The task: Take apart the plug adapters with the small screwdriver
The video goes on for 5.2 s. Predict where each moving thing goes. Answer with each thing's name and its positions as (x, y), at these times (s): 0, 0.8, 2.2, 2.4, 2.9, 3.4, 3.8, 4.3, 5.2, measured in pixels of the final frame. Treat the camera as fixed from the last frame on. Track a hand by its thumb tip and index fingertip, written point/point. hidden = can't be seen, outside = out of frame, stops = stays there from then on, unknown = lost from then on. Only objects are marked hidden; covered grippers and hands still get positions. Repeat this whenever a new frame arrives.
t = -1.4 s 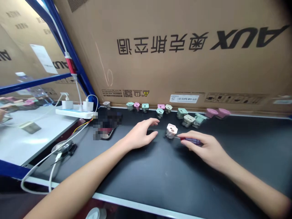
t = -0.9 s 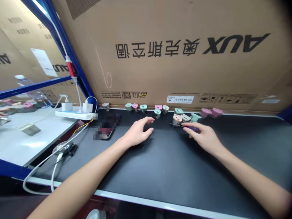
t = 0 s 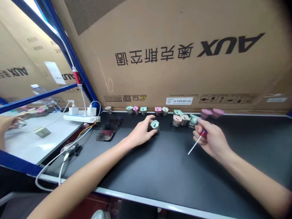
small screwdriver with purple and red handle: (201, 136) (173, 133) (170, 131) stops
mint green adapter body: (155, 125) (154, 129) (165, 145) (165, 146) (165, 147) (174, 138) (170, 148) (157, 149) (159, 149)
clear plastic adapter cover: (154, 130) (153, 134) (159, 145) (158, 145) (158, 146) (149, 131) (146, 130) (148, 130) (153, 130)
left hand: (156, 131)/(156, 119) (156, 138)/(158, 124) (164, 156)/(167, 135) (164, 156)/(167, 136) (162, 156)/(165, 140) (153, 139)/(154, 126) (153, 134)/(147, 132) (150, 134)/(150, 129) (164, 160)/(162, 142)
right hand: (197, 119)/(201, 131) (177, 136)/(174, 132) (169, 153)/(165, 139) (168, 153)/(166, 141) (169, 155)/(167, 142) (176, 144)/(177, 135) (169, 152)/(170, 146) (171, 150)/(170, 145) (173, 148)/(172, 143)

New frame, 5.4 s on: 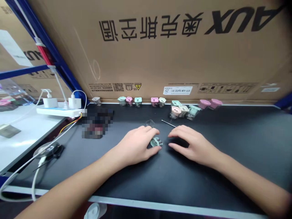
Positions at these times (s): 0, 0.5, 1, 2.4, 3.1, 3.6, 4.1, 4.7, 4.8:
small screwdriver with purple and red handle: (173, 126) (173, 126) (173, 126) (173, 126) (185, 122) (203, 113) (199, 120) (187, 124) (187, 124)
mint green adapter body: (156, 142) (158, 144) (158, 146) (161, 147) (156, 127) stops
left hand: (159, 148)/(159, 136) (159, 150)/(164, 141) (159, 152)/(163, 145) (160, 152)/(165, 144) (158, 132)/(157, 123) (158, 133)/(159, 123) (155, 131)/(155, 117) (157, 134)/(159, 118) (157, 134)/(159, 118)
right hand: (172, 145)/(169, 139) (165, 152)/(166, 146) (166, 151)/(165, 146) (177, 141)/(176, 134) (187, 122)/(189, 121) (210, 111)/(209, 108) (210, 116)/(218, 110) (198, 125)/(204, 117) (198, 125)/(203, 118)

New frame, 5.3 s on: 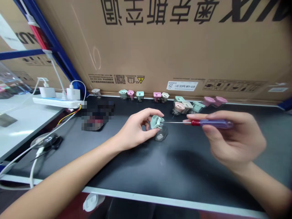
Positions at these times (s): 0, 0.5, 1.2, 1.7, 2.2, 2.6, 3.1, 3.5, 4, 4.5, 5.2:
right hand: (200, 126)/(211, 116) (193, 125)/(195, 121) (198, 127)/(197, 123) (196, 125)/(197, 117) (195, 127)/(196, 115) (195, 125)/(197, 114) (194, 127)/(196, 117) (193, 126)/(194, 116) (193, 125)/(195, 116) (192, 124)/(193, 118) (192, 124)/(193, 119)

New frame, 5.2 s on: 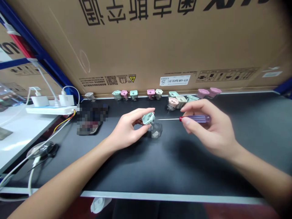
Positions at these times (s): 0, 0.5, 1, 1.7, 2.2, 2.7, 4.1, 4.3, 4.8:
small screwdriver with purple and red handle: (181, 119) (182, 123) (184, 121) (185, 124) (184, 124) (183, 122) (181, 122) (181, 122) (180, 120)
right hand: (182, 119)/(183, 113) (183, 121)/(187, 123) (185, 120)/(188, 122) (187, 121)/(191, 125) (185, 122)/(189, 125) (183, 119)/(187, 122) (183, 119)/(184, 117) stops

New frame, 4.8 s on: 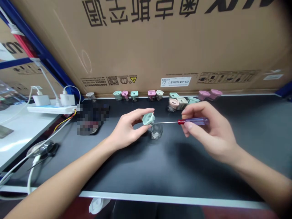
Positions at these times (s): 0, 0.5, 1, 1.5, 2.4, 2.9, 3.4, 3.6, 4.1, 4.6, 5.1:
small screwdriver with purple and red handle: (181, 122) (181, 126) (183, 122) (183, 124) (182, 123) (190, 121) (203, 125) (211, 121) (203, 123) (197, 123) (194, 121)
left hand: (151, 127)/(155, 112) (151, 127)/(155, 112) (152, 128)/(156, 113) (152, 128)/(157, 113) (153, 130)/(159, 115) (155, 130)/(154, 113) (154, 129)/(151, 114) (155, 130)/(152, 115) (156, 131)/(152, 114) (153, 127)/(149, 110) (151, 123)/(145, 106)
right hand: (185, 122)/(184, 118) (184, 124)/(184, 119) (184, 123)/(185, 117) (185, 121)/(184, 117) (183, 121)/(184, 122) (196, 117)/(193, 119) (210, 123)/(205, 120) (227, 118)/(218, 117) (215, 119)/(208, 118) (202, 122)/(196, 117) (198, 122)/(191, 114)

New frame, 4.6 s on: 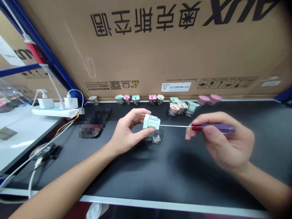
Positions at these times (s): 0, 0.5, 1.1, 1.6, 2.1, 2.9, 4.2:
small screwdriver with purple and red handle: (197, 128) (194, 126) (190, 123) (186, 121) (183, 121) (182, 121) (185, 121)
mint green adapter body: (152, 122) (148, 118) (147, 117) (147, 117) (147, 119) (147, 118) (148, 124)
left hand: (155, 131)/(150, 115) (152, 127)/(147, 111) (150, 126)/(146, 109) (149, 126)/(146, 110) (148, 127)/(149, 114) (149, 126)/(146, 112) (150, 135)/(148, 120)
right hand: (201, 127)/(195, 123) (198, 127)/(191, 120) (196, 123)/(186, 118) (192, 118)/(182, 118) (188, 115)/(179, 118) (187, 119)/(179, 118) (190, 116)/(180, 120)

